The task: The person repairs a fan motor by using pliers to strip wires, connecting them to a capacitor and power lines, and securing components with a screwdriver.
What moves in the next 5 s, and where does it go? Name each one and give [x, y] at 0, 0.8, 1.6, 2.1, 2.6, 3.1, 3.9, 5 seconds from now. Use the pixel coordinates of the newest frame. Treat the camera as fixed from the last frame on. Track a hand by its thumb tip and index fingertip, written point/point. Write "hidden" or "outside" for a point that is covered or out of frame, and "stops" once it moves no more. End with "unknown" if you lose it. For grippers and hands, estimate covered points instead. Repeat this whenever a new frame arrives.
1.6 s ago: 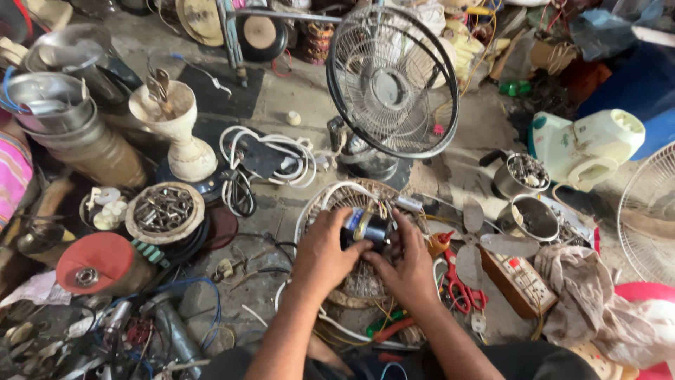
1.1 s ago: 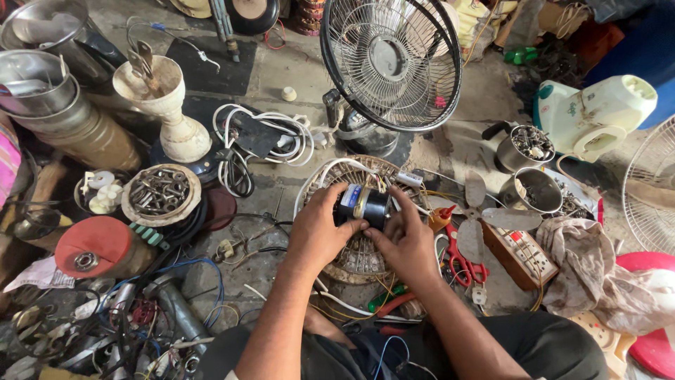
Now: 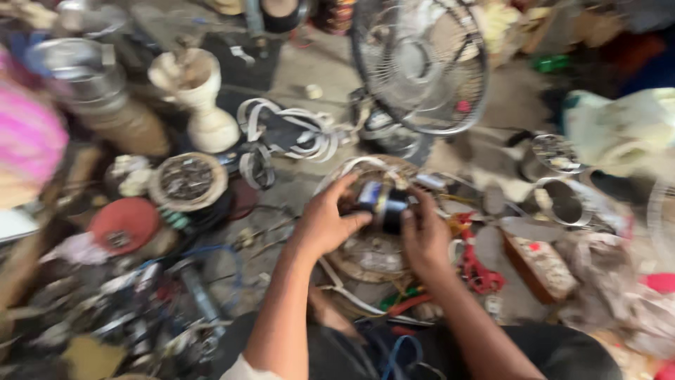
black cylindrical fan motor: [381, 206] [377, 202] [377, 202] [377, 202] [377, 202] [377, 202] [379, 195] [341, 204]
thin metal rod: hidden hidden hidden [398, 288] [395, 281] [371, 272] [461, 316] [398, 217]
left hand: [355, 210]/[341, 176] [285, 174]/[281, 176] [396, 286]/[396, 277] [393, 282]/[389, 278] [379, 275]/[384, 267] [391, 283]/[390, 276] [402, 210]/[351, 182] [309, 208]/[380, 191]
right hand: [406, 216]/[411, 192] [453, 284]/[457, 265] [421, 290]/[411, 298] [413, 289]/[410, 293] [415, 289]/[413, 283] [420, 290]/[414, 281] [473, 289]/[467, 292] [438, 226]/[446, 235]

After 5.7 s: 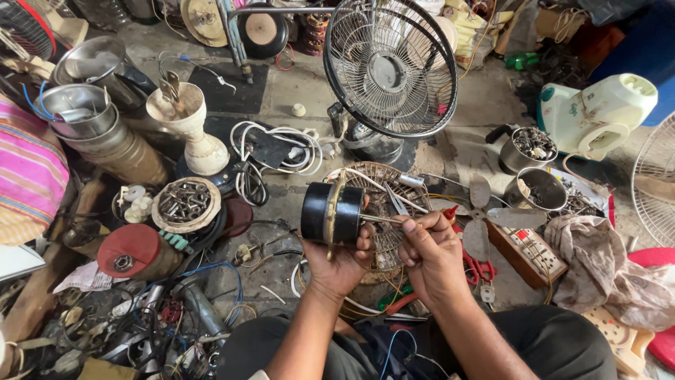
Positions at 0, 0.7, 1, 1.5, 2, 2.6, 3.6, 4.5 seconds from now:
black cylindrical fan motor: [332, 213] [341, 213] [343, 214] [346, 212] [355, 214] [365, 216] [365, 209] [361, 215]
left hand: [302, 215]/[365, 200] [305, 215]/[371, 202] [309, 212]/[371, 203] [314, 211]/[379, 205] [323, 212]/[376, 221] [328, 207]/[380, 215] [342, 242]/[316, 190] [379, 235]/[341, 192]
right hand: [415, 223]/[423, 229] [404, 222]/[412, 226] [406, 223]/[406, 231] [405, 227]/[402, 224] [386, 230]/[384, 226] [398, 229]/[404, 230] [378, 233]/[379, 180] [426, 232]/[420, 223]

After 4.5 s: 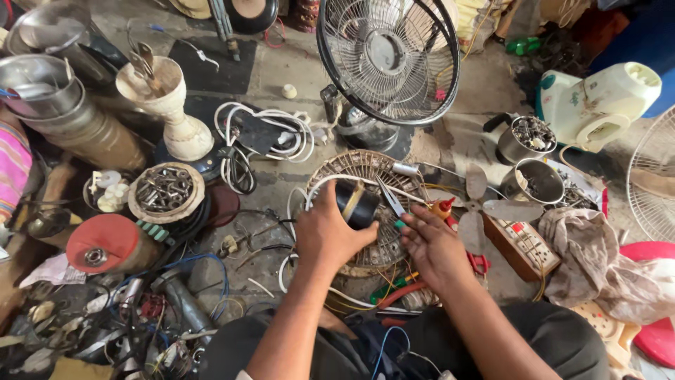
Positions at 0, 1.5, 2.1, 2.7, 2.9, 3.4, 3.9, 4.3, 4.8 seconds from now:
black cylindrical fan motor: [355, 204] [362, 203] [359, 203] [358, 203] [360, 200] [349, 198] [305, 192] [302, 186] [320, 190]
red-handled pliers: [399, 297] [399, 297] [399, 297] [399, 297] [399, 297] [399, 297] [399, 297] [394, 322] [476, 241]
left hand: [374, 224]/[334, 179] [380, 223]/[339, 176] [379, 223]/[337, 176] [378, 221]/[339, 178] [380, 218]/[340, 178] [367, 213]/[326, 177] [291, 190]/[280, 184] [323, 195]/[279, 175] [344, 207]/[296, 170]
right hand: [422, 221]/[416, 211] [405, 210]/[405, 188] [399, 221]/[395, 173] [388, 194]/[389, 175] [389, 192]/[387, 177] [387, 195]/[387, 186] [390, 330]/[391, 285] [409, 335]/[419, 313] [506, 282]/[480, 222]

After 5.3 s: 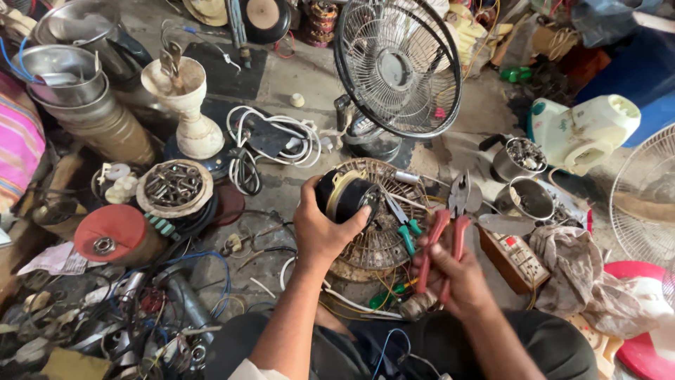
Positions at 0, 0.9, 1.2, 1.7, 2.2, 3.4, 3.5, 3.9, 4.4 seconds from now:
black cylindrical fan motor: [346, 196] [342, 195] [346, 197] [352, 198] [352, 199] [360, 201] stops
red-handled pliers: [447, 234] [405, 258] [416, 271] [424, 227] [420, 230] [425, 238] [426, 241] [429, 233] [428, 246]
left hand: [367, 208]/[326, 178] [355, 200]/[315, 180] [367, 212]/[324, 177] [372, 214]/[333, 178] [373, 217]/[334, 178] [378, 221]/[340, 181] stops
right hand: [434, 249]/[433, 222] [375, 272]/[379, 265] [411, 293]/[417, 270] [436, 256]/[430, 225] [445, 272]/[424, 232] [437, 276]/[430, 236] [434, 282]/[426, 241] [441, 274]/[436, 237] [433, 287]/[427, 248]

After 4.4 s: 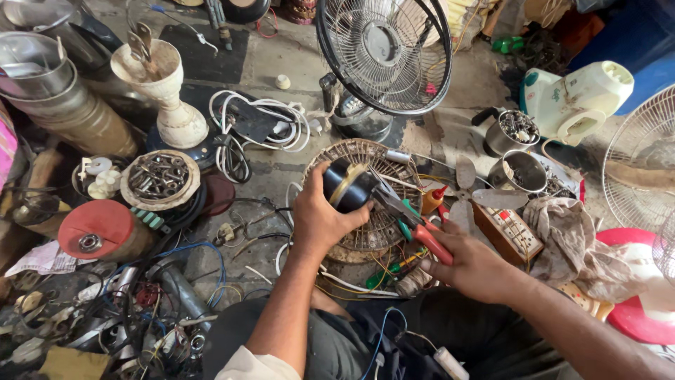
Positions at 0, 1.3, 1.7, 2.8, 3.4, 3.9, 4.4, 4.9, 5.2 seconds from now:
black cylindrical fan motor: [348, 185] [338, 184] [340, 183] [344, 183] [342, 183] [345, 185] [348, 186] [334, 180] [335, 182]
red-handled pliers: [416, 226] [405, 233] [409, 232] [411, 237] [423, 202] [423, 216] [427, 221] [404, 236] [399, 234]
left hand: [369, 204]/[329, 162] [358, 194]/[317, 166] [362, 196]/[321, 164] [365, 198]/[322, 161] [363, 196]/[322, 163] [365, 201]/[324, 164] [368, 205]/[330, 164] [357, 191]/[313, 167] [357, 193]/[314, 167]
right hand: [424, 266]/[417, 227] [429, 269]/[409, 232] [431, 264]/[412, 230] [431, 272]/[415, 237] [447, 237]/[431, 202] [443, 251]/[425, 216] [447, 258]/[426, 225] [434, 261]/[410, 229] [426, 264]/[400, 233]

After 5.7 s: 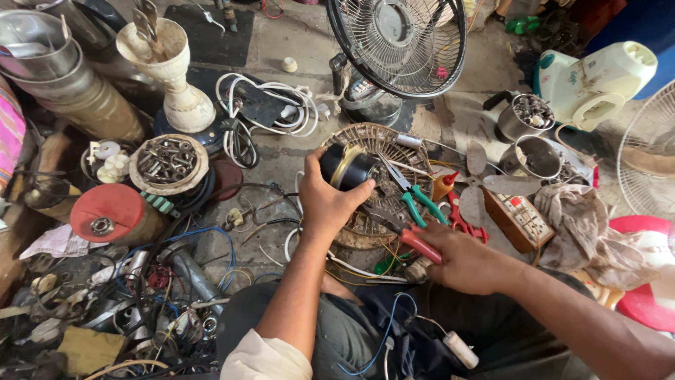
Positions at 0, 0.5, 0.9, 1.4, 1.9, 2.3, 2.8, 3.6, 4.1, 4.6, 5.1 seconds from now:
black cylindrical fan motor: [346, 167] [347, 169] [366, 174] [370, 177] [375, 175] [374, 178] [356, 180] [340, 181] stops
red-handled pliers: [407, 234] [405, 229] [422, 236] [425, 236] [427, 239] [427, 239] [425, 226] [413, 227] [419, 233] [383, 220] [372, 249]
left hand: [370, 183]/[328, 152] [371, 182]/[328, 151] [327, 152]/[316, 152] [348, 152]/[341, 164] [343, 152]/[350, 147] [350, 144]/[342, 155] [321, 157]/[326, 168] [301, 167]/[307, 161] [308, 158]/[308, 177] [301, 169]/[309, 161] [305, 155]/[303, 173]
right hand: [432, 271]/[403, 237] [427, 261]/[411, 232] [436, 268]/[417, 233] [440, 269]/[424, 234] [443, 272]/[425, 234] [445, 275]/[422, 236] [456, 257]/[420, 223] [416, 260]/[411, 240] [409, 232]/[404, 223] [372, 213]/[373, 201] [363, 246]/[364, 237]

